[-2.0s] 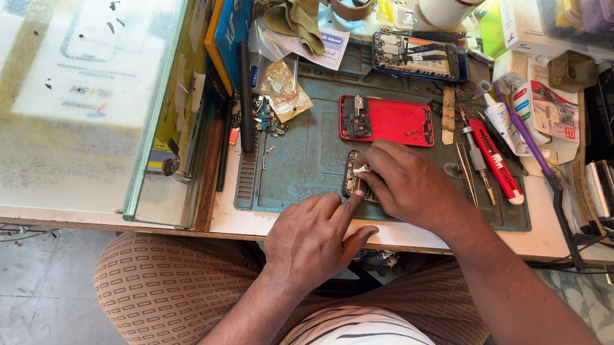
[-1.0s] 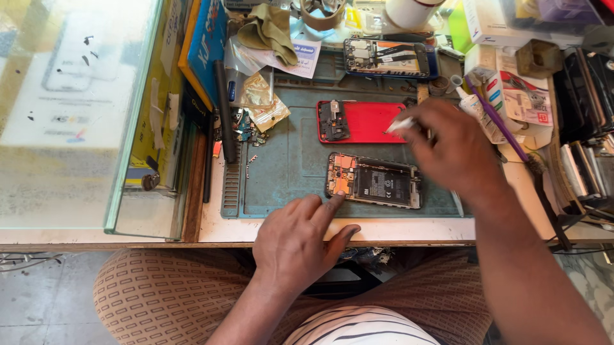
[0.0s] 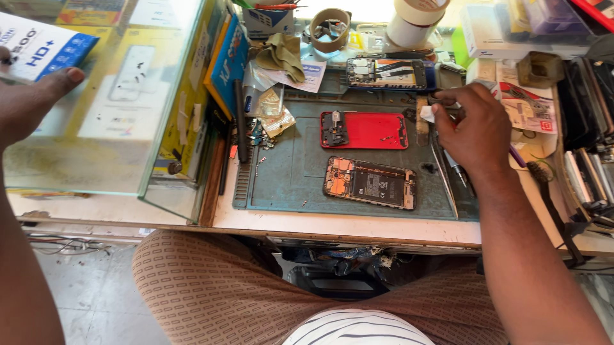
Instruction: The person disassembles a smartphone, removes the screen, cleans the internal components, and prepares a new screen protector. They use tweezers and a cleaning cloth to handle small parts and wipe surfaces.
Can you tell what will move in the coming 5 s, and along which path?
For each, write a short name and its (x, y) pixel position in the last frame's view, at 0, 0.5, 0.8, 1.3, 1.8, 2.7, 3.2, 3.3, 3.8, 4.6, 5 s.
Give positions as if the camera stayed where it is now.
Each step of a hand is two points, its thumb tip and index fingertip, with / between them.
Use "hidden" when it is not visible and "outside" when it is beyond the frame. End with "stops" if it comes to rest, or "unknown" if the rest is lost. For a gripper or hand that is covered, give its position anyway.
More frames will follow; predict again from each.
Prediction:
opened phone with black battery: (369, 183) (369, 183) (369, 183) (369, 183) (368, 180) (323, 174) (332, 179) stops
white and blue HD+ sleeve: (40, 50) (20, 45) (6, 55) outside outside outside (307, 135) (357, 206) (383, 202) (297, 164) (291, 208)
replacement phone screen: hidden hidden hidden hidden hidden hidden hidden hidden hidden (397, 211) (456, 202)
left hand: (82, 73)/(73, 68) (41, 88)/(19, 56) (12, 95)/outside (44, 43)/outside unknown
right hand: (436, 107)/(440, 98) (425, 121)/(430, 118) (397, 141)/(397, 133) (388, 173)/(390, 160) (385, 212)/(382, 162) (346, 201)/(344, 157) (415, 204)/(392, 176) (442, 210)/(396, 193) (433, 217)/(413, 208) (421, 213)/(407, 204) (497, 216)/(498, 203)

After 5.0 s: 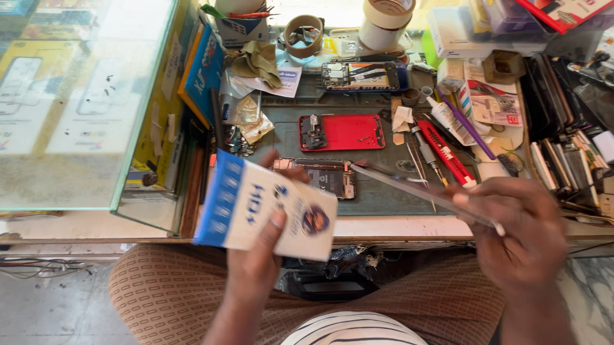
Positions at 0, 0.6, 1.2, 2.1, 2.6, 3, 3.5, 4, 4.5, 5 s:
white and blue HD+ sleeve: (267, 209) (333, 258) (306, 247) (338, 270) (338, 268) (337, 268) (338, 268) (342, 284) (343, 285) (340, 272)
replacement phone screen: (427, 196) (404, 233) (351, 262) (370, 283) stops
small blue tape piece: hidden (379, 211) (344, 242) (366, 262) (366, 260) (366, 261) (366, 261) (365, 259) (363, 257) (365, 263)
left hand: (284, 208)/(269, 152) (322, 244)/(337, 216) (339, 272)/(347, 198) (357, 286)/(375, 231) (354, 289)/(378, 223) (355, 289)/(379, 225) (355, 289)/(378, 225) (348, 248)/(374, 226) (349, 245)/(372, 223) (367, 284)/(373, 223)
right hand: (465, 208)/(465, 195) (448, 268)/(443, 256) (394, 316)/(399, 275) (388, 262)/(387, 252) (391, 255)/(388, 251) (392, 253)/(389, 249) (393, 253)/(394, 247) (385, 282)/(389, 267) (392, 260)/(389, 251) (394, 264)/(383, 255)

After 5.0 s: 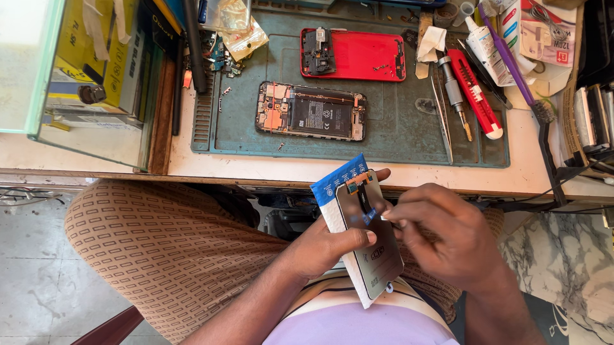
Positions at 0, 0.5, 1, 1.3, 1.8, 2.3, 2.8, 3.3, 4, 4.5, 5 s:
white and blue HD+ sleeve: (340, 225) (344, 222) (343, 225) (340, 218) (341, 218) (335, 217) (329, 216) (328, 216) (326, 209) (323, 203) (326, 203)
replacement phone screen: (370, 235) (369, 234) (368, 235) (370, 236) (371, 234) (367, 227) (362, 223) (363, 222) (367, 218) (362, 213) (366, 215)
small blue tape piece: (369, 217) hidden hidden hidden (379, 214) (375, 212) (374, 209) (375, 211) (394, 211) (487, 173) (476, 178)
left hand: (371, 241)/(382, 172) (376, 232)/(383, 183) (376, 239)/(385, 193) (373, 216)/(382, 184) (373, 213)/(380, 200) (370, 209)/(375, 197) (366, 205)/(375, 186) (363, 204)/(372, 180) (361, 197)/(369, 172) (356, 195)/(361, 168) (359, 194)/(366, 164)
right hand: (403, 219)/(392, 209) (393, 227)/(367, 206) (387, 232)/(379, 216) (382, 228)/(381, 215) (379, 232)/(399, 221) (373, 237)/(383, 215) (379, 226)/(383, 217) (383, 225)/(386, 217) (408, 222)/(409, 216) (493, 187)/(500, 184) (476, 200)/(483, 186)

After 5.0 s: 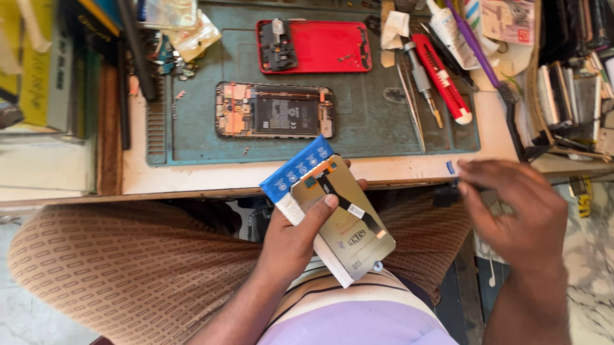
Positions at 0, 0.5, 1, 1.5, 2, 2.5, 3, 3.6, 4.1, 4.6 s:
white and blue HD+ sleeve: (299, 209) (296, 211) (301, 210) (339, 255) (392, 245) (334, 211) (303, 196) (267, 187) (269, 186) (273, 192)
replacement phone screen: (342, 218) (342, 213) (360, 203) (518, 81) (370, 124) (355, 178) (349, 184) (328, 166) (332, 172) (334, 172)
red utility knife: (441, 79) (441, 79) (441, 79) (441, 79) (441, 79) (441, 79) (441, 79) (441, 79) (441, 79) (442, 65)
steel tweezers: (411, 105) (411, 105) (411, 105) (411, 105) (411, 105) (411, 105) (411, 105) (411, 105) (487, 43) (480, 23)
left hand: (333, 198)/(339, 163) (330, 202)/(335, 156) (331, 213)/(317, 150) (359, 257)/(368, 200) (369, 194)/(416, 214) (306, 156)/(324, 111) (328, 174)/(313, 120) (295, 171)/(297, 158) (298, 175)/(298, 158) (300, 177)/(301, 162)
right hand: (452, 190)/(458, 176) (388, 239)/(383, 212) (411, 221)/(406, 206) (553, 126)/(560, 116) (442, 171)/(450, 144) (403, 247)/(405, 233) (355, 260)/(372, 187) (376, 151)/(392, 120) (487, 77)/(494, 66) (435, 104)/(453, 99)

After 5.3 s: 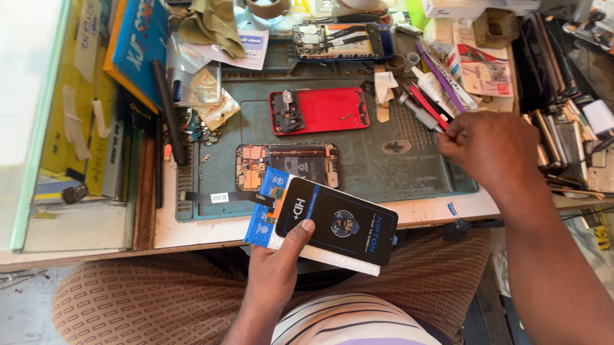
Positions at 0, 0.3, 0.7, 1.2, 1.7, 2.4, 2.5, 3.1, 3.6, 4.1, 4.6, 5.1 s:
white and blue HD+ sleeve: (283, 240) (283, 240) (284, 239) (304, 224) (345, 188) (348, 189) (352, 190) (363, 148) stops
replacement phone screen: (337, 221) (337, 221) (338, 222) (351, 208) (369, 173) (368, 171) (370, 172) (312, 167) stops
left hand: (306, 225)/(306, 212) (307, 226)/(308, 213) (308, 225)/(309, 214) (328, 213)/(331, 204) (331, 216)/(323, 181) (303, 230)/(296, 191) (303, 231)/(298, 192) (255, 225)/(253, 193) (216, 193)/(208, 175) stops
right hand: (438, 138)/(453, 134) (439, 132)/(457, 128) (402, 153)/(407, 140) (379, 245)/(380, 183) (383, 214)/(382, 159) (387, 209)/(384, 157) (390, 209)/(385, 157) (314, 195)/(303, 168) (272, 187)/(253, 178) (273, 187)/(249, 179) (272, 190)/(248, 180) (273, 194)/(242, 181)

